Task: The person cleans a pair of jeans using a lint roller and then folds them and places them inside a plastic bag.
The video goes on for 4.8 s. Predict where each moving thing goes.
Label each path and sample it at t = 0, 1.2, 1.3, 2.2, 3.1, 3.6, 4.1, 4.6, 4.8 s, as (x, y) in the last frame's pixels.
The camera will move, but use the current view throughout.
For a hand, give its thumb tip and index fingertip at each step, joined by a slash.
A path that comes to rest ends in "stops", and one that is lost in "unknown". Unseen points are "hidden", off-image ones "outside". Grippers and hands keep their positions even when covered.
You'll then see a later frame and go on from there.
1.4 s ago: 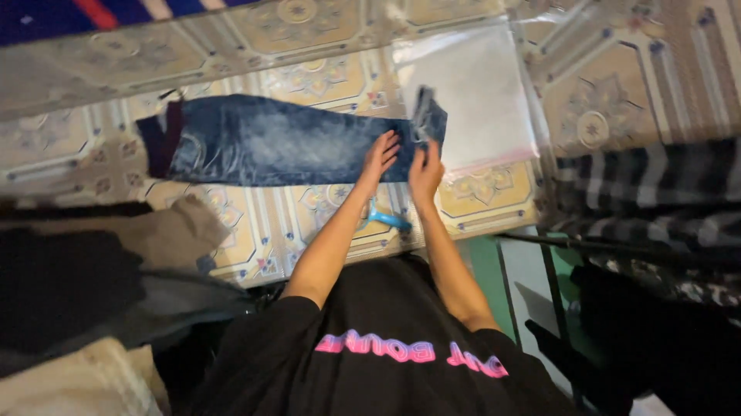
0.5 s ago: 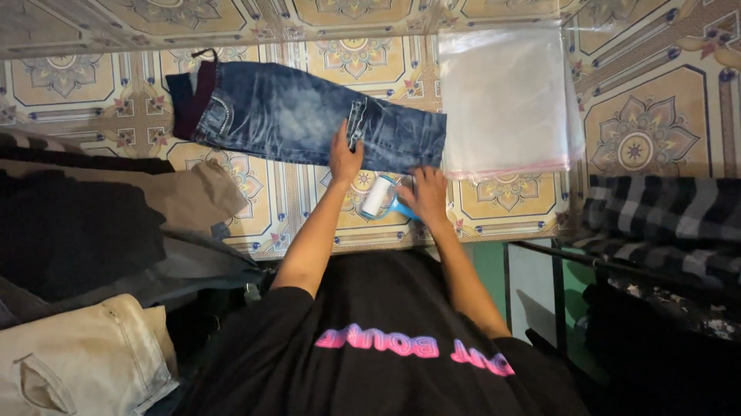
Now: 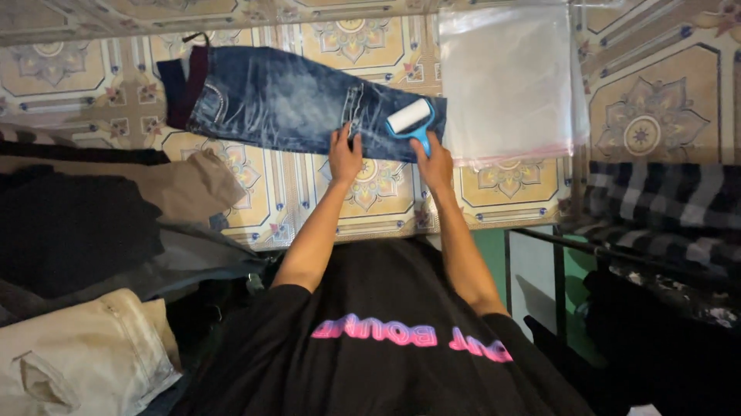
blue jeans with maroon waistband: (301, 104) (310, 108) stops
blue lint roller: (413, 124) (433, 163) (428, 145) (425, 145) (385, 124) (369, 136) (388, 171) (383, 209) (383, 209)
left hand: (360, 136)/(353, 123) (383, 170)/(388, 143) (384, 169)/(389, 143) (382, 176)/(387, 150) (349, 160)/(357, 149) (342, 161)/(342, 140) (343, 161)/(342, 140) (357, 163)/(364, 148) (360, 165)/(365, 146)
right hand: (412, 141)/(421, 135) (436, 175)/(441, 174) (430, 157)/(436, 157) (427, 156)/(430, 155) (390, 132)/(397, 131) (378, 143)/(385, 142) (396, 183)/(394, 189) (423, 177)/(431, 173) (426, 154)/(442, 152)

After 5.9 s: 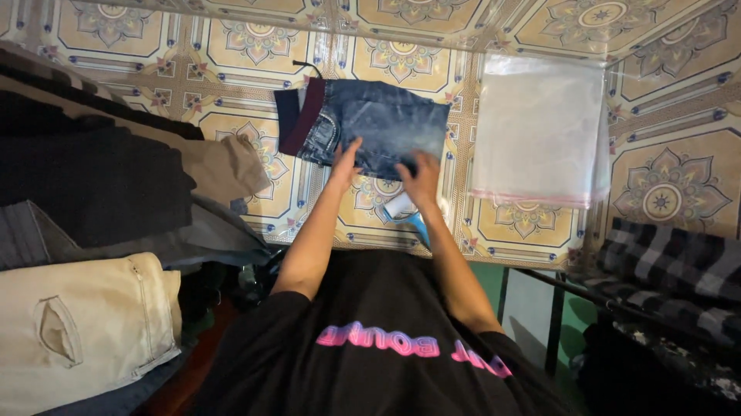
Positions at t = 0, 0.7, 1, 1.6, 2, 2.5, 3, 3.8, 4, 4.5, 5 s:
blue jeans with maroon waistband: (368, 129) (366, 128) (369, 129) (390, 135) (386, 128) stops
blue lint roller: (406, 211) (406, 211) (406, 211) (406, 211) (412, 208) (437, 126) (433, 113) (390, 116) (402, 165) (373, 132) (348, 104)
left hand: (363, 133)/(340, 140) (324, 125)/(308, 110) (333, 130)/(310, 127) (339, 139)/(320, 122) (380, 154)/(370, 129) (392, 152)/(386, 131) (405, 162)/(386, 132) (371, 159)/(351, 129) (370, 160)/(345, 127) (358, 155)/(319, 123) (354, 160)/(325, 127)
right hand: (393, 165)/(407, 152) (427, 156)/(434, 157) (412, 156)/(423, 156) (426, 166)/(450, 144) (414, 237)/(423, 223) (437, 140)/(439, 145) (438, 126)/(437, 134) (393, 126)/(400, 129) (407, 181)/(413, 182) (380, 142)/(385, 145) (357, 117)/(365, 118)

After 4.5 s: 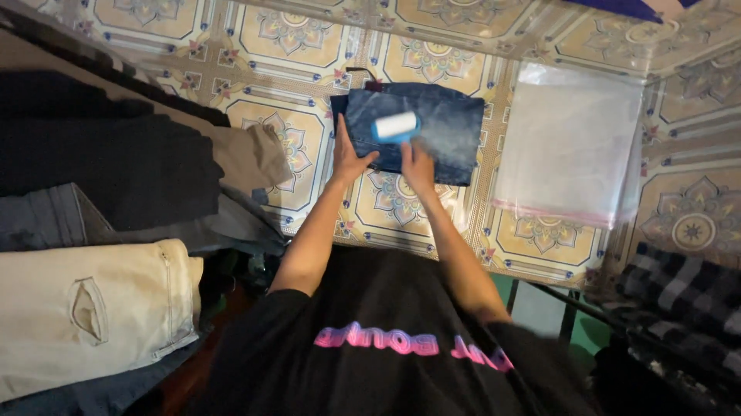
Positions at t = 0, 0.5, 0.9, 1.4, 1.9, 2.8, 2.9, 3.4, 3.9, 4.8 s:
blue jeans with maroon waistband: (411, 132) (411, 132) (407, 126) (414, 127) (413, 124) (412, 174) (417, 177) (414, 163) (421, 160) (423, 148)
blue lint roller: (398, 129) (376, 97) (359, 101) (406, 165) (468, 152) (476, 133) (483, 115) (476, 163) (501, 170) (471, 186)
left hand: (378, 149)/(340, 112) (373, 153)/(346, 118) (348, 147)/(339, 133) (353, 149)/(346, 139) (370, 139)/(328, 150) (348, 140)/(346, 146) (356, 120)/(351, 122) (391, 165)/(369, 147) (401, 126)/(406, 112) (439, 174)/(438, 145)
right hand: (403, 138)/(406, 141) (381, 110)/(388, 111) (361, 114)/(369, 115) (412, 181)/(414, 182) (443, 182)/(473, 161) (476, 176)/(486, 159) (480, 147)/(490, 132) (452, 183)/(470, 177) (475, 190)/(488, 188) (471, 199)/(471, 206)

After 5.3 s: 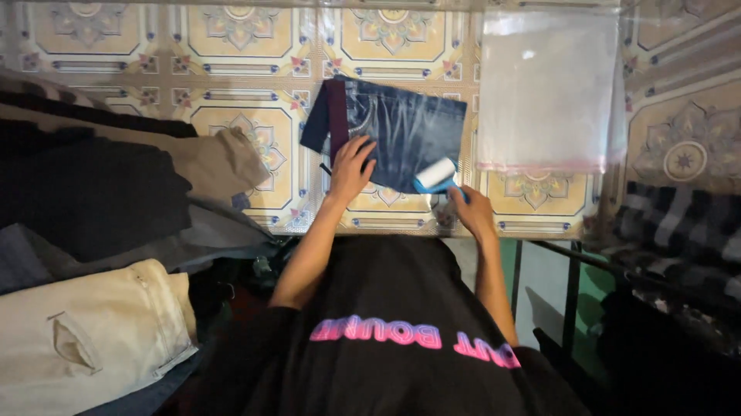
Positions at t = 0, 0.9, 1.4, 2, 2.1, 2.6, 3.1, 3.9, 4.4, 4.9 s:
blue jeans with maroon waistband: (389, 133) (383, 134) (381, 134) (390, 136) (389, 135) (388, 136) (381, 127) (381, 109) stops
blue lint roller: (440, 179) (385, 168) (363, 166) (354, 124) (337, 104) (382, 118) (426, 125) (418, 196) (458, 201) (458, 201)
left hand: (374, 162)/(375, 143) (336, 164)/(333, 138) (316, 167)/(316, 144) (336, 150)/(313, 135) (339, 150)/(317, 137) (352, 142)/(322, 137) (351, 135)/(320, 129) (397, 160)/(402, 141) (404, 148)/(414, 133) (494, 140)/(506, 130)
right hand: (451, 188)/(452, 195) (397, 178)/(401, 173) (375, 176)/(378, 170) (363, 139)/(369, 132) (347, 121)/(351, 113) (384, 142)/(391, 132) (421, 145)/(429, 140) (441, 205)/(433, 191) (496, 186)/(491, 173) (524, 155)/(544, 143)

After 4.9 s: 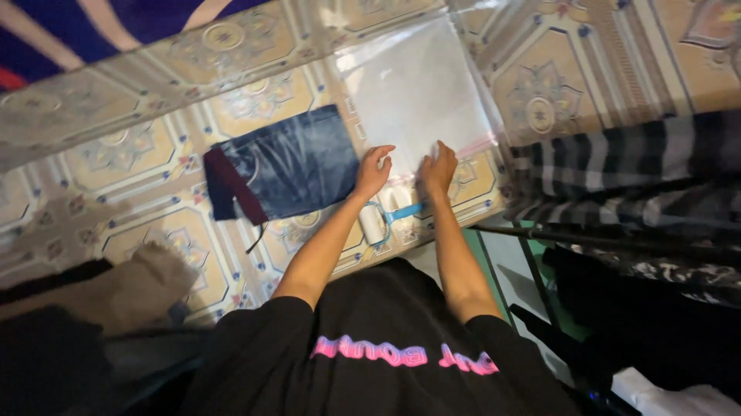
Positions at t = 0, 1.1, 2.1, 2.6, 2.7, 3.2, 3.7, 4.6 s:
clear plastic bag: (415, 102) (333, 172) (270, 190) (267, 187) (266, 186) (262, 186) (262, 184) (257, 189)
left hand: (389, 159)/(395, 146) (315, 151)/(321, 149) (215, 209)/(221, 211) (297, 221)/(289, 205) (294, 214)/(291, 206) (279, 205)/(281, 202) (291, 207)/(288, 205) (255, 207)/(259, 203)
right hand: (426, 159)/(437, 142) (334, 187)/(335, 174) (319, 202)/(318, 197) (325, 189)/(327, 163) (323, 182)/(331, 156) (301, 189)/(311, 180) (307, 190)/(303, 188) (280, 205)/(275, 191)

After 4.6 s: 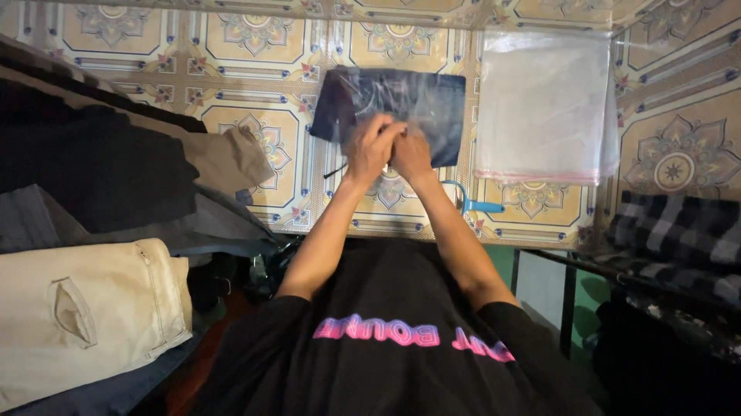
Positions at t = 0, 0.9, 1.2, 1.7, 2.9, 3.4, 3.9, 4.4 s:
blue jeans with maroon waistband: (390, 117) (390, 117) (390, 117) (390, 117) (376, 118) (365, 110) (367, 116) (373, 114)
clear plastic bag: (394, 118) (399, 113) (398, 115) (393, 91) (326, 135) (333, 129) (313, 134) (291, 128)
left hand: (398, 129)/(402, 127) (402, 185)/(408, 171) (398, 137)/(388, 122) (384, 85)/(358, 64) (364, 152)/(363, 154) (364, 145)/(372, 142) (351, 170)/(353, 164) (317, 145)/(313, 141)
right hand: (394, 145)/(395, 131) (378, 132)/(393, 88) (401, 155)/(398, 119) (397, 145)/(391, 116) (387, 112)/(393, 73) (373, 154)/(384, 94) (391, 150)/(389, 98) (403, 136)/(403, 102)

